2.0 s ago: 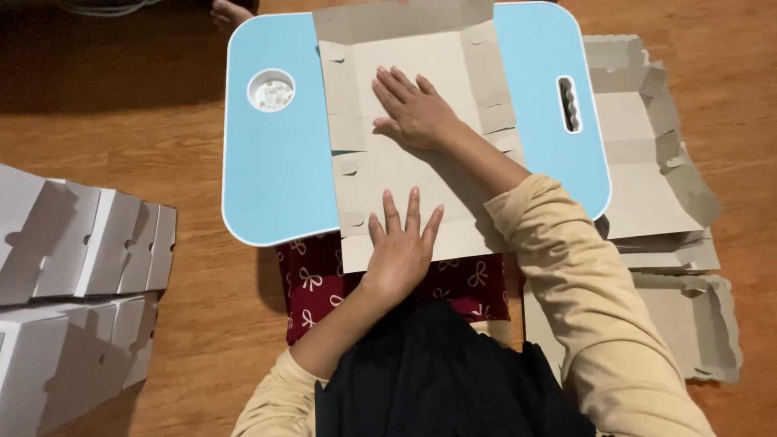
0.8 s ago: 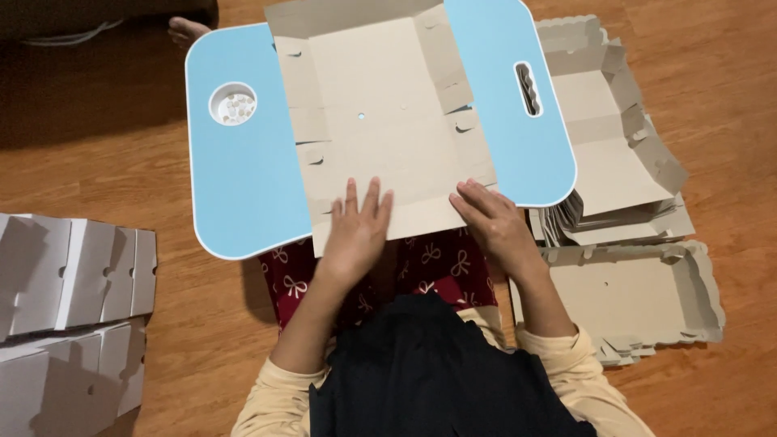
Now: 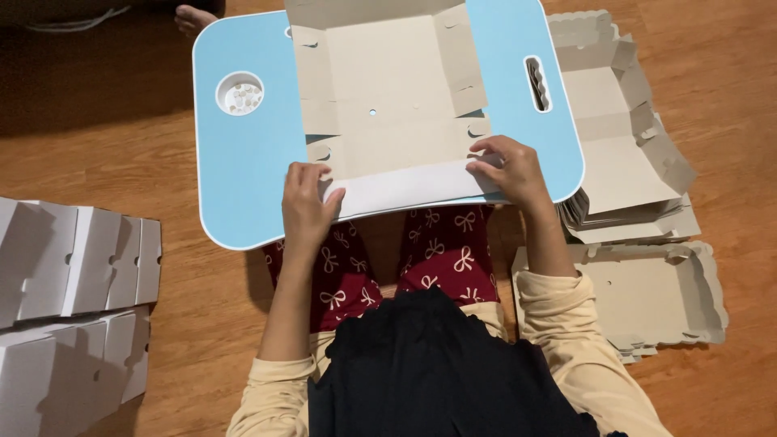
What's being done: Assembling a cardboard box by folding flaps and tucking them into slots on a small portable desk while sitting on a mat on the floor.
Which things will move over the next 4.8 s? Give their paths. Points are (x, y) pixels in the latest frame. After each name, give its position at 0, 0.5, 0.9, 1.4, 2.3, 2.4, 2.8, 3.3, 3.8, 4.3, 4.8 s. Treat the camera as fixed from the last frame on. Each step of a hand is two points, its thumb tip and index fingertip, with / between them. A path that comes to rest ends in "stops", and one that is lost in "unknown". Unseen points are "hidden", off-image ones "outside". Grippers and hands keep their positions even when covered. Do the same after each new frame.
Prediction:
white and brown cardboard box blank: (392, 108) (394, 106) (393, 106) (393, 107) (390, 94) (390, 94) (390, 94) (392, 94) (386, 83) (387, 100) (390, 110)
left hand: (340, 190)/(327, 174) (391, 212)/(392, 187) (383, 215)/(389, 188) (354, 220)/(361, 192) (575, 316)/(582, 246) (577, 286)/(575, 236) (578, 354)/(589, 353) (410, 220)/(420, 206) (405, 228)/(393, 169) (353, 226)/(360, 194) (328, 219)/(340, 200)
right hand: (469, 163)/(472, 148) (462, 171)/(462, 163) (450, 210)/(451, 170) (452, 211)/(450, 174) (471, 90)/(460, 84) (498, 40)/(482, 29) outside (421, 225)/(405, 217) (403, 214)/(402, 160) (464, 208)/(440, 170) (471, 205)/(458, 180)

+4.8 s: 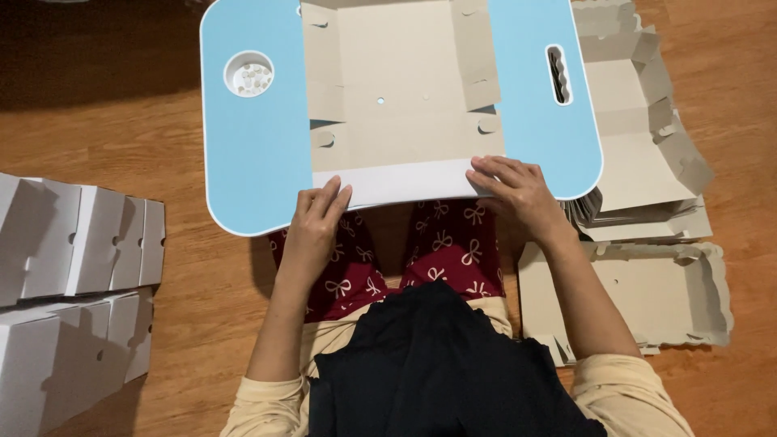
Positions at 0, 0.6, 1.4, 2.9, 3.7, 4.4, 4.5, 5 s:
white and brown cardboard box blank: (402, 100) (407, 115) (404, 108) (398, 104) (405, 117) stops
left hand: (334, 210)/(348, 192) (335, 203)/(334, 185) (320, 119)/(307, 92) (409, 142)/(412, 110) (388, 126)/(386, 94) (393, 103)/(364, 68) (380, 100)/(348, 65) (374, 101)/(372, 65)
right hand: (481, 201)/(470, 176) (499, 189)/(495, 172) (478, 87)/(492, 72) (401, 36)/outside (404, 96)/(403, 82) (403, 83)/(422, 47) (408, 79)/(433, 46) (396, 87)/(385, 61)

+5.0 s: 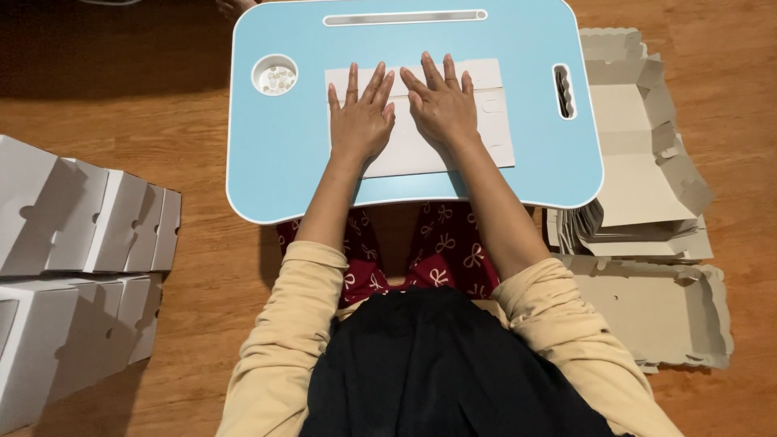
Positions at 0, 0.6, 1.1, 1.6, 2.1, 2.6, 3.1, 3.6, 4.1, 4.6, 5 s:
white and brown cardboard box blank: (416, 118) (417, 118) (419, 120) (415, 119) (415, 119) (415, 120) (415, 121) (419, 126) (404, 108) stops
left hand: (391, 104)/(392, 71) (390, 96)/(367, 65) (399, 97)/(389, 66) (357, 100)/(349, 70) (385, 110)/(379, 78) (295, 134)/(283, 109) (330, 154)/(321, 130) (331, 163)/(322, 151) (325, 162)/(327, 167) (304, 183)/(322, 162) (330, 204)/(342, 195)
right hand: (413, 92)/(404, 68) (418, 87)/(437, 58) (433, 87)/(450, 57) (462, 87)/(484, 59) (440, 108)/(456, 75) (515, 114)/(534, 91) (510, 128)/(527, 102) (519, 141)/(530, 128) (517, 137)/(521, 145) (526, 147)/(520, 139) (512, 177)/(507, 176)

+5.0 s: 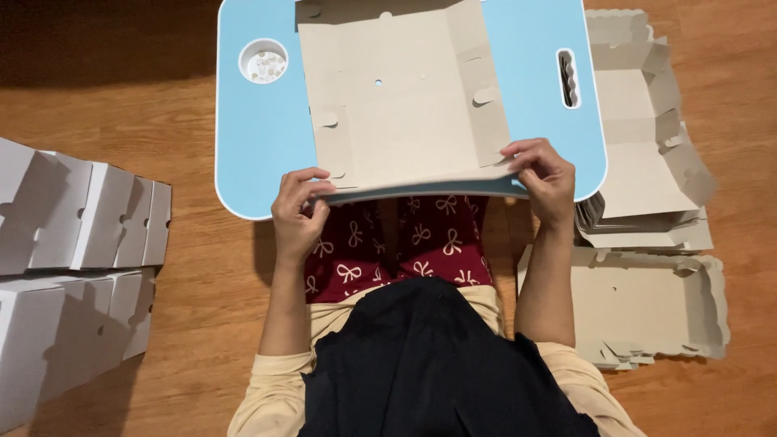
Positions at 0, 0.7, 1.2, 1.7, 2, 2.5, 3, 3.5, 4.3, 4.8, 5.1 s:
white and brown cardboard box blank: (402, 96) (403, 91) (408, 94) (411, 97) (412, 96) (410, 94) (414, 90) (410, 85) (410, 79) stops
left hand: (323, 199)/(336, 190) (334, 198)/(336, 184) (343, 197)/(337, 193) (357, 194)/(341, 170) (349, 193)/(332, 170) (342, 187)/(329, 175) (362, 185)/(359, 170) (350, 166)/(348, 170) (345, 149)/(337, 156) (348, 143)/(346, 147) (360, 151)/(352, 153)
right hand: (514, 169)/(509, 169) (499, 175)/(501, 159) (507, 184)/(498, 177) (490, 156)/(491, 142) (508, 156)/(513, 153) (488, 159)/(484, 154) (511, 147)/(508, 148) (492, 144)/(488, 154) (495, 140)/(496, 125) (485, 141)/(487, 129) (487, 148)/(493, 123)

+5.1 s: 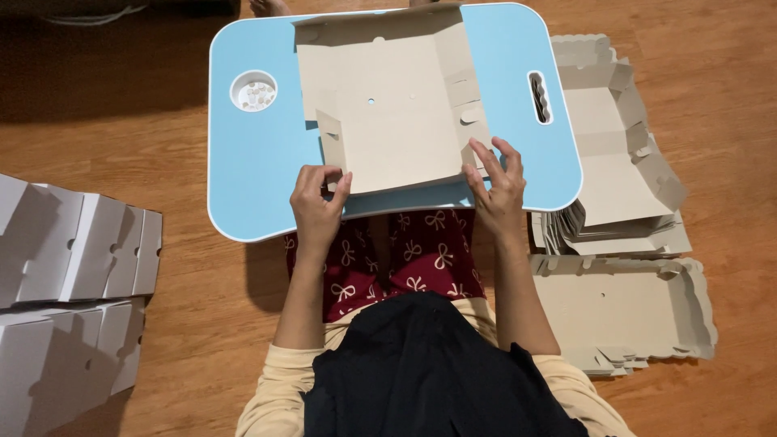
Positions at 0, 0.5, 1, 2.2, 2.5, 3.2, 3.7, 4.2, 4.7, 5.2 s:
left hand: (347, 173)/(340, 175) (358, 185)/(343, 160) (358, 188)/(345, 160) (462, 169)/(466, 144) (457, 171)/(460, 146) (459, 172)/(462, 148) (459, 174)/(462, 154) stops
right hand: (467, 165)/(471, 142) (469, 164)/(480, 138) (461, 172)/(469, 145) (479, 151)/(490, 130) (473, 150)/(484, 130) (465, 150)/(486, 126) (464, 152)/(481, 128) (463, 154)/(477, 133) (463, 152)/(478, 132) (470, 150)/(484, 132)

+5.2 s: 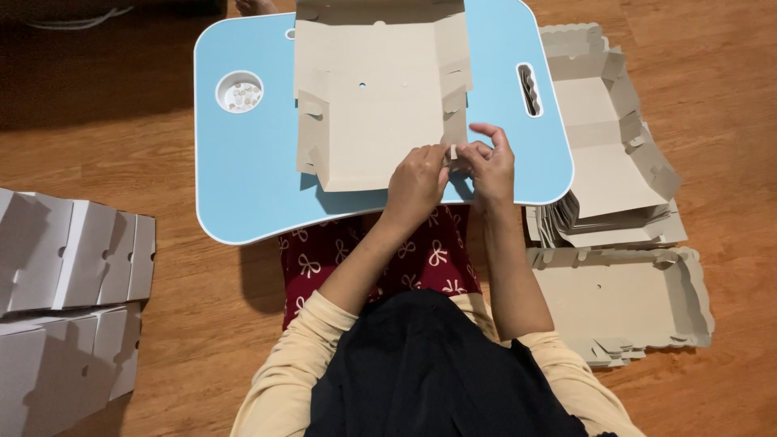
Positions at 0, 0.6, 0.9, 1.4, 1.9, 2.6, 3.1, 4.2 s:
left hand: (445, 170)/(447, 151) (453, 163)/(458, 140) (421, 135)/(422, 110) (25, 63)/outside outside (316, 157)/(303, 142) (346, 152)/(332, 127) (353, 150)/(338, 127)
right hand: (459, 146)/(472, 126) (464, 144)/(462, 147) (479, 155)/(472, 151) (318, 325)/(290, 297) (316, 391)/(321, 385) (341, 183)/(334, 160) (362, 167)/(363, 133) (362, 166)/(361, 141)

